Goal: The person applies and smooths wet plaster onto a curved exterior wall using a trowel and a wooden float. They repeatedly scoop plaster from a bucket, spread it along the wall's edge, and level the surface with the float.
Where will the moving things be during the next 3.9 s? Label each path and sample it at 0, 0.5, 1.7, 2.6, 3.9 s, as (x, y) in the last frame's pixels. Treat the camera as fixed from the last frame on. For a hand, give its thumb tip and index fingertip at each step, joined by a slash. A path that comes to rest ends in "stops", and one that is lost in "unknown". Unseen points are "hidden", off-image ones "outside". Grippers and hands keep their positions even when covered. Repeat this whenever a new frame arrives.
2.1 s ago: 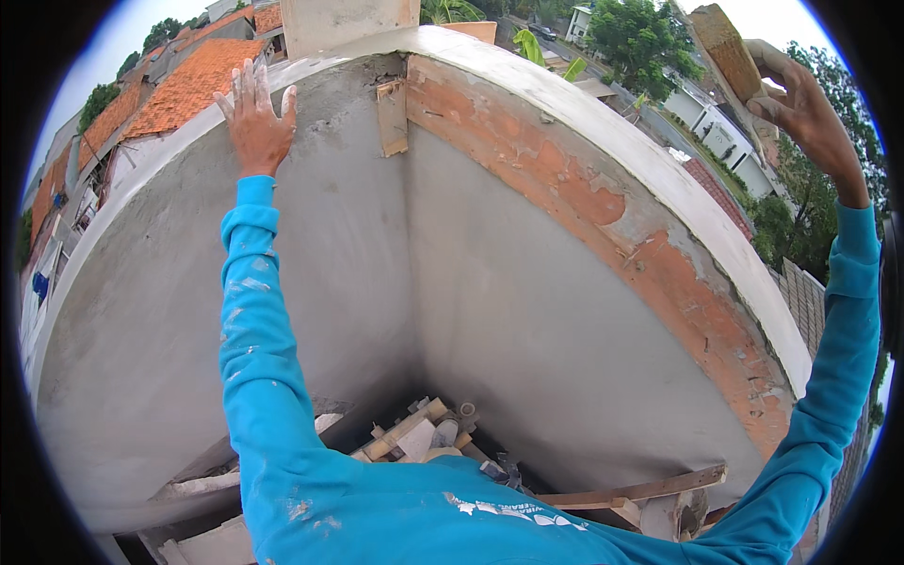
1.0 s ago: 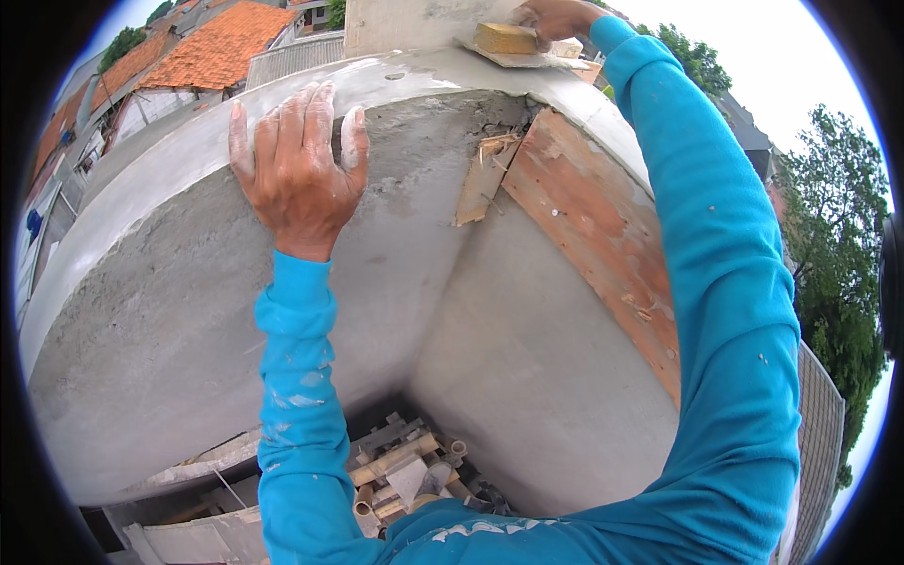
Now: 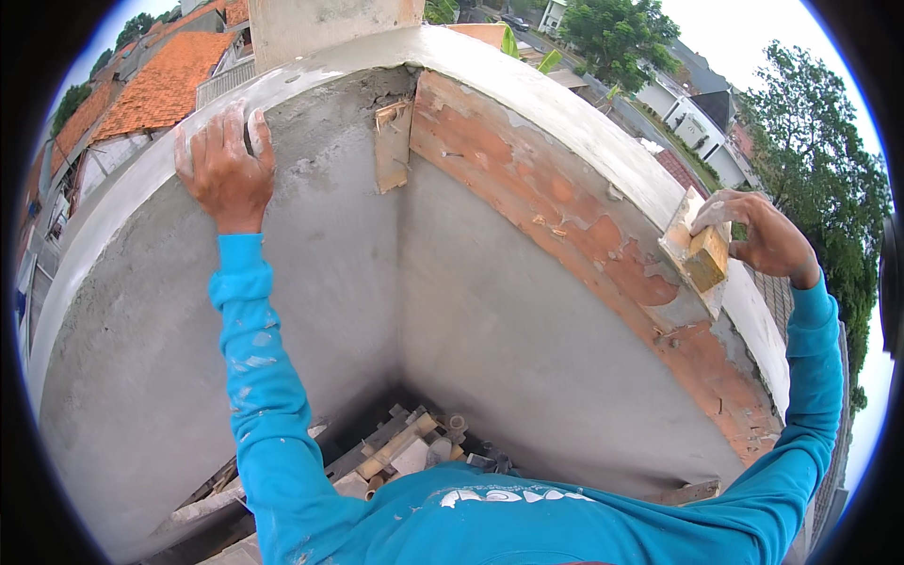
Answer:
wooden plastering float: (699, 251) (499, 35) (629, 99) (707, 269) (689, 255)
left hand: (260, 114)/(241, 104) (266, 116)/(246, 103) (257, 115)/(240, 104) (252, 114)/(232, 111) (245, 118)/(226, 115)
right hand: (724, 253)/(714, 210) (527, 40)/(489, 14) (625, 104)/(616, 58) (719, 297)/(726, 238) (718, 272)/(687, 217)

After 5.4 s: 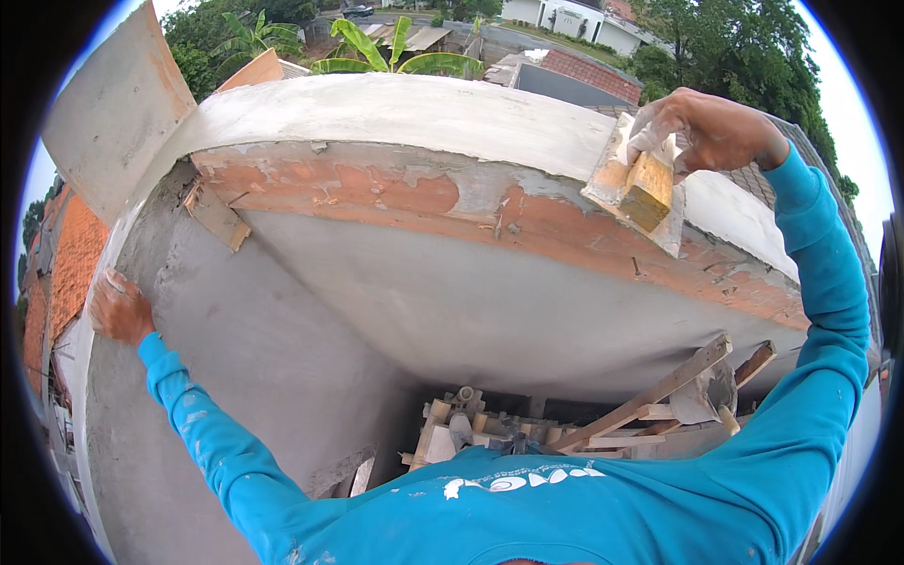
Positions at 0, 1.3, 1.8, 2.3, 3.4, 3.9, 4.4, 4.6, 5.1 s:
wooden plastering float: (640, 181) (366, 322) (322, 90) (371, 96) (525, 135) (588, 160) (570, 159) (493, 113) (706, 196)
left hand: (112, 270)/(104, 276) (357, 358)/(339, 312) (331, 82)/(299, 66) (380, 96)/(338, 86) (536, 136)/(497, 104) (598, 159)/(560, 119) (581, 156)/(536, 130) (510, 108)/(464, 91) (706, 196)/(683, 177)
right hand: (681, 180)/(637, 141) (501, 384)/(471, 353) (582, 405)/(568, 385) (597, 400)/(583, 381) (573, 409)/(562, 391) (584, 407)/(575, 391) (590, 406)/(582, 389) (596, 409)/(590, 394) (565, 402)/(554, 384)

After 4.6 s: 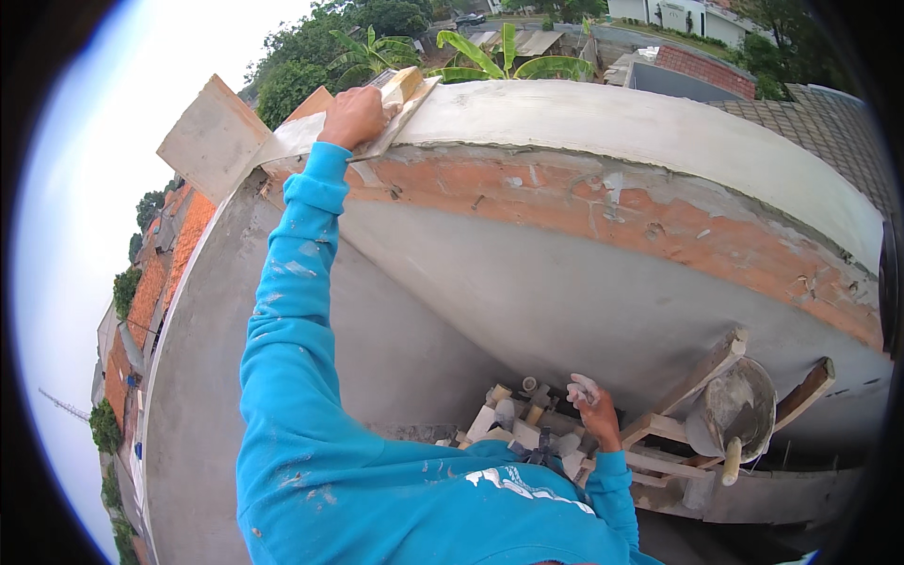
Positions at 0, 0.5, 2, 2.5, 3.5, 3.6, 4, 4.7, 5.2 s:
wooden plastering float: (394, 112) (585, 115) (707, 143) (313, 128) (730, 161) (825, 250) (765, 381) (565, 359) (679, 396)
wooden-handled metal trowel: (736, 431) (736, 431) (736, 431) (736, 431) (736, 431) (736, 431) (736, 431) (747, 442) (757, 452)
left hand: (399, 105)/(374, 104) (582, 114)/(548, 104) (687, 131)/(681, 120) (313, 128)/(300, 129) (739, 144)/(717, 125) (839, 205)/(819, 191) (776, 380)/(774, 342) (556, 363)/(564, 358) (662, 382)/(666, 386)
right hand: (574, 395)/(574, 377) (526, 369)/(523, 350) (552, 371)/(549, 353) (513, 364)/(508, 346) (544, 378)/(545, 364) (548, 388)/(552, 368) (698, 480)/(712, 482) (769, 467)/(762, 474) (762, 502)/(751, 501)

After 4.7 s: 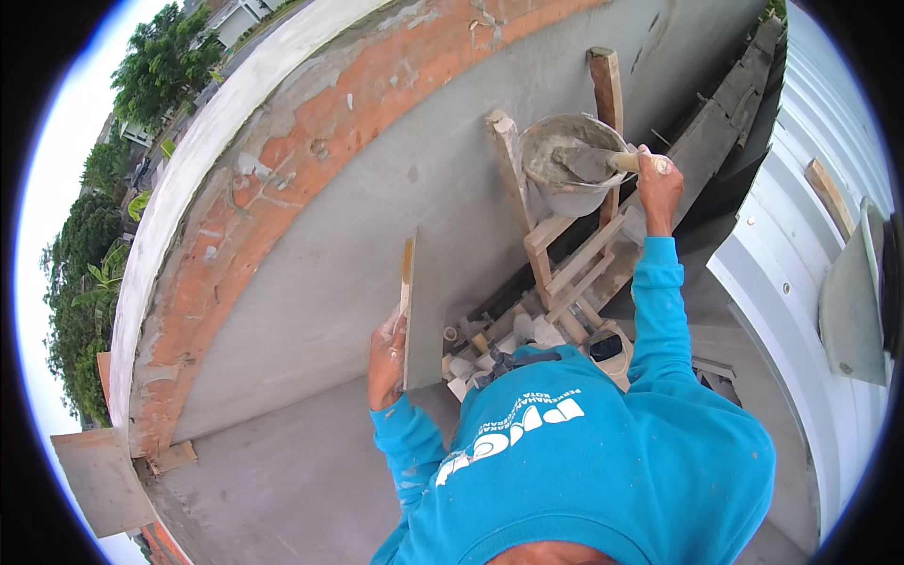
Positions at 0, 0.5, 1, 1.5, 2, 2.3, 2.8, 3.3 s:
wooden plastering float: (410, 304) (506, 210) (467, 250) (489, 223) (480, 232) (489, 208) (520, 169) (499, 172)
wooden-handled metal trowel: (605, 161) (620, 155) (589, 161) (603, 161) (590, 165) (609, 168) (624, 165) (614, 167)
left hand: (405, 314)/(410, 303) (480, 221)/(489, 218) (443, 263)/(453, 256) (465, 234)/(478, 238) (454, 241)/(466, 240) (469, 220)/(480, 217) (494, 180)/(506, 171) (471, 181)/(488, 167)
right hand: (641, 149)/(646, 159) (673, 168)/(666, 179) (621, 150)/(625, 162) (639, 156)/(639, 164) (641, 163)/(638, 173) (667, 184)/(655, 185) (704, 236)/(680, 217) (694, 240)/(677, 216)

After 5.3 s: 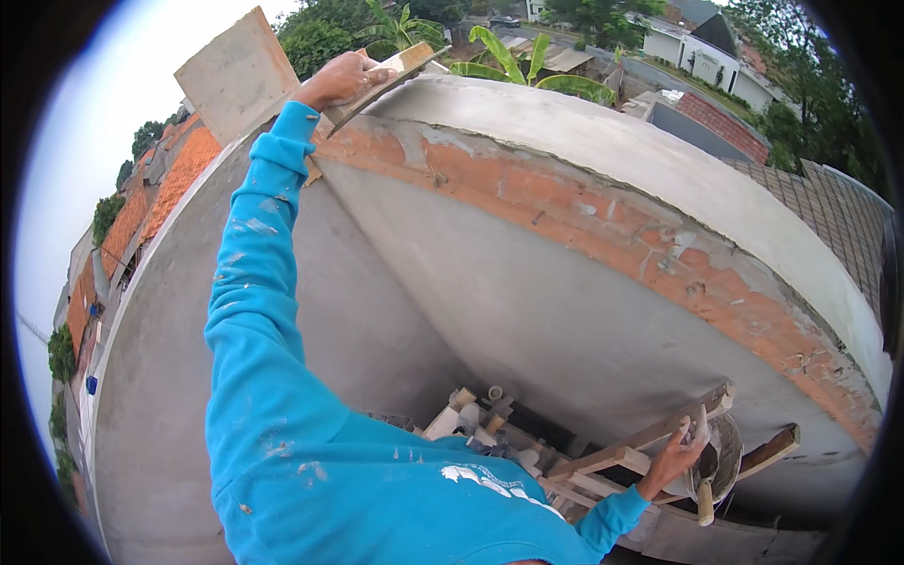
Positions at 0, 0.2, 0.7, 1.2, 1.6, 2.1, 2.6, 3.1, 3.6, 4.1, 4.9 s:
wooden plastering float: (381, 85) (460, 112) (381, 76) (441, 73) (512, 92) (680, 180) (392, 74) (580, 99) (390, 76) (624, 124) (489, 83)
left hand: (393, 74)/(381, 69) (468, 105)/(447, 82) (397, 65)/(378, 65) (452, 70)/(429, 71) (532, 88)/(497, 78) (692, 170)/(659, 143) (406, 71)/(376, 70) (583, 96)/(549, 76) (405, 72)/(376, 77) (639, 107)/(603, 99) (483, 77)/(469, 70)
right hand: (689, 420)/(704, 411) (681, 413)/(695, 402) (664, 397)/(674, 386) (672, 409)/(678, 397) (685, 428)/(690, 417) (679, 427)/(683, 415) (667, 424)/(671, 413) (648, 394)/(652, 383) (628, 389)/(631, 379) (646, 402)/(647, 390) (653, 408)/(653, 397)

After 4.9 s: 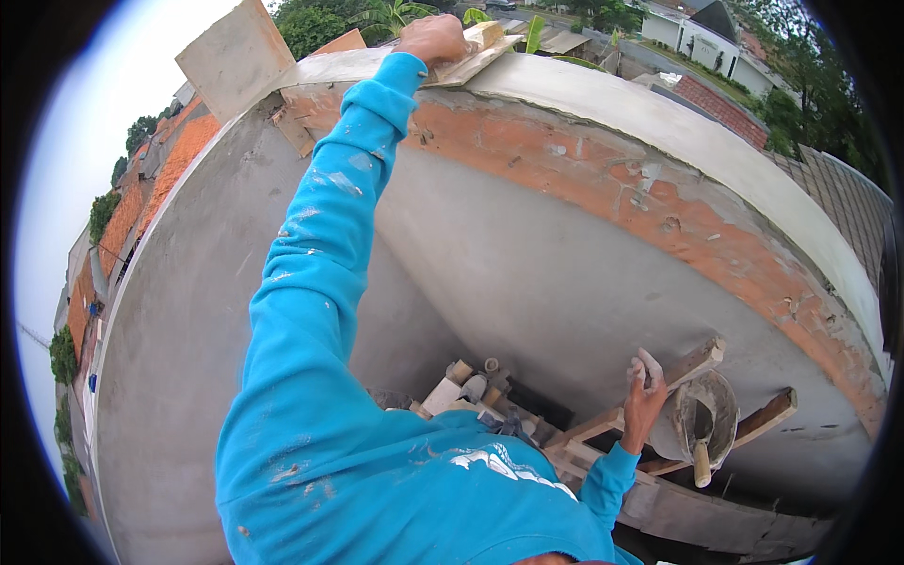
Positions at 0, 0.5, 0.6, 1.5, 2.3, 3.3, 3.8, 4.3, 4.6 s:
wooden plastering float: (468, 55) (491, 64) (427, 56) (672, 127) (528, 216) (421, 11) (477, 36) (383, 28) (364, 57)
left hand: (462, 50)/(448, 44) (481, 46)/(467, 47) (426, 49)/(411, 46) (650, 109)/(651, 101) (487, 256)/(514, 222) (211, 158)/(216, 151) (170, 165)/(167, 164) (186, 159)/(182, 176) (189, 155)/(184, 174)
right hand: (641, 364)/(642, 355) (614, 355)/(616, 344) (605, 349)/(608, 339) (601, 337)/(604, 326) (564, 247)/(547, 214) (409, 11)/outside (466, 29)/(471, 16) (386, 28)/(369, 23) (366, 40)/(345, 48)

